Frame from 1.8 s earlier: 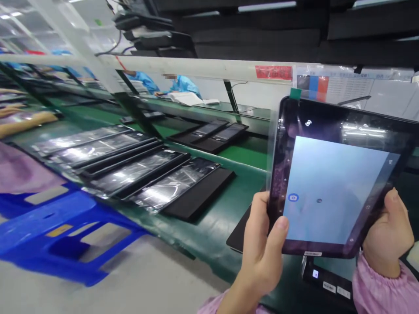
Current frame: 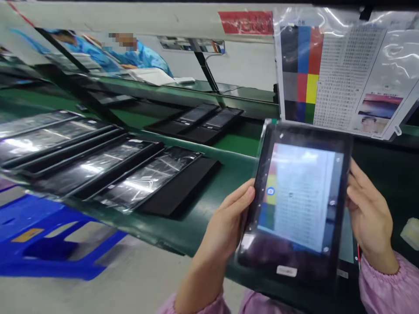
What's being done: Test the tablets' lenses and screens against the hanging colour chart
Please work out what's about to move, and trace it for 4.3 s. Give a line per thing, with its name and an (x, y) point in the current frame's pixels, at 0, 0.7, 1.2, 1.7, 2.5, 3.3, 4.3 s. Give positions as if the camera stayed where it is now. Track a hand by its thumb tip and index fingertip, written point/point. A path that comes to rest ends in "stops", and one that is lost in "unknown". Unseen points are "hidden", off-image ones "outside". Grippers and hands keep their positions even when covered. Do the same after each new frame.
black tablet with one sticker: (296, 201) (255, 217) stops
small white block: (411, 234) hidden hidden (398, 225) (376, 225) (374, 228) (291, 223)
left hand: (258, 185)/(268, 183) (220, 193)/(230, 193) (249, 186)/(257, 183) unknown
right hand: (355, 186)/(354, 162) (334, 197)/(323, 190) unknown

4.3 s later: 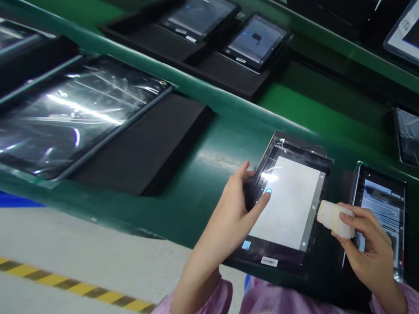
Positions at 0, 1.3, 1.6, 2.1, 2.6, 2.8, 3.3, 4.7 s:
black tablet with one sticker: (286, 202) (292, 206) (297, 209) (310, 196) (371, 118) (372, 110) (409, 114) (409, 114)
black tablet with two stickers: (380, 218) (380, 218) (380, 218) (371, 223) outside outside outside outside
black tablet with wrinkled film: (409, 138) (409, 138) (409, 138) (409, 138) (409, 138) (409, 138) outside outside
small white block: (336, 218) outside stops
left hand: (266, 192)/(247, 163) (250, 238)/(242, 190) (254, 250)/(240, 197) (257, 226)/(248, 184) (317, 135)/(316, 111) (319, 125)/(319, 102) (315, 132)/(313, 114) (312, 136)/(305, 118)
right hand: (341, 230)/(337, 221) (411, 236)/(401, 219) (369, 227)/(362, 212) (361, 275)/(392, 252) (376, 166)/(405, 166) (383, 151)/(405, 153) outside outside

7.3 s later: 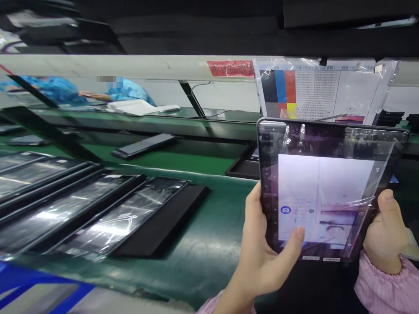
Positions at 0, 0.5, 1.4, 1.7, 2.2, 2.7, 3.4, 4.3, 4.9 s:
black tablet with wrinkled film: (325, 192) (327, 191) (325, 191) (325, 190) (319, 208) (316, 253) (305, 249) (304, 246) (305, 242)
small white block: (407, 241) (407, 241) (407, 241) (407, 241) (407, 241) (407, 241) (400, 231) (370, 225) (351, 237)
left hand: (297, 220)/(273, 174) (307, 219)/(271, 177) (291, 221)/(272, 175) (278, 214)/(269, 176) (281, 200)/(281, 173) (300, 200)/(294, 187) (288, 201)/(284, 193) (294, 233)/(284, 211) (295, 234)/(285, 213)
right hand: (378, 190)/(349, 195) (378, 192)/(357, 193) (375, 192)/(355, 179) (375, 192)/(364, 183) (361, 191)/(350, 189) (343, 217)/(342, 208) (379, 221)/(382, 215) (364, 229)/(367, 215) (347, 244)/(352, 236)

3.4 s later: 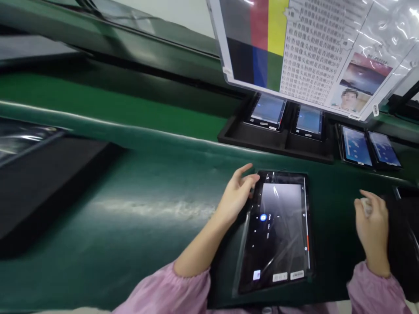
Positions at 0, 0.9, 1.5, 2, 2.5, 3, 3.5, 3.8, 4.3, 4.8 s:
black tablet with wrinkled film: (276, 231) (261, 235) (265, 220) (263, 218) (250, 231) (273, 228) (242, 211) (210, 193) (231, 122) (257, 122)
small white block: (367, 207) (340, 202) (322, 213) (324, 213) (325, 212) (369, 210) (367, 213) stops
left hand: (259, 176)/(252, 164) (263, 212)/(252, 186) (264, 213)/(252, 188) (256, 214)/(251, 188) (254, 216)/(251, 187) (303, 279)/(325, 237) (267, 263)/(282, 229) (215, 227)/(231, 209) (226, 149)/(222, 143) (268, 147)/(260, 143)
right hand: (355, 201)/(356, 193) (339, 206)/(343, 193) (322, 222)/(329, 215) (323, 222)/(332, 215) (323, 221)/(332, 212) (360, 207)/(364, 198) (334, 191)/(333, 182) (321, 192)/(318, 185) (320, 193)/(315, 187) (320, 194)/(313, 189)

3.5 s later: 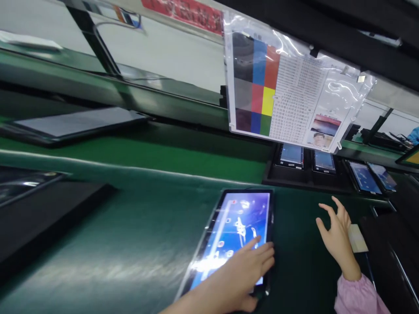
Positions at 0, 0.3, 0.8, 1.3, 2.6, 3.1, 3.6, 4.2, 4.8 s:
black tablet with wrinkled film: (234, 237) (213, 218) (234, 160) (247, 159) stops
black foam tray: (306, 170) (306, 170) (306, 170) (306, 170) (307, 181) (228, 243) (227, 275) stops
black tablet with two stickers: (291, 155) (291, 155) (291, 155) (291, 155) (291, 158) (170, 224) (206, 249) stops
black tablet with one sticker: (324, 161) (324, 161) (324, 161) (324, 161) (327, 166) (278, 200) (284, 227) stops
left hand: (255, 313)/(272, 266) (201, 270)/(220, 245) (221, 184)/(217, 179) (260, 179)/(252, 176) (268, 186)/(268, 188) unknown
right hand: (321, 217)/(320, 207) (311, 219)/(307, 212) (310, 221)/(305, 214) (309, 221)/(303, 217) unknown

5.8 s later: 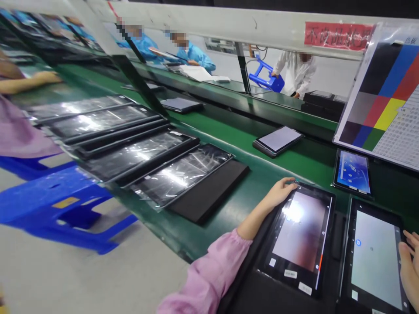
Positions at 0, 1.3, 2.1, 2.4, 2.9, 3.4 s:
black tablet with wrinkled film: (354, 172) (354, 172) (354, 172) (370, 169) (385, 177) hidden
left hand: (297, 186)/(296, 181) (288, 203)/(291, 177) (290, 205)/(289, 176) (291, 196)/(288, 176) (283, 206)/(289, 176) (287, 198)/(287, 176)
right hand: (399, 242)/(402, 234) (367, 257)/(356, 244) (378, 228)/(369, 214) (359, 179)/(356, 175) (368, 179)/(368, 173) unknown

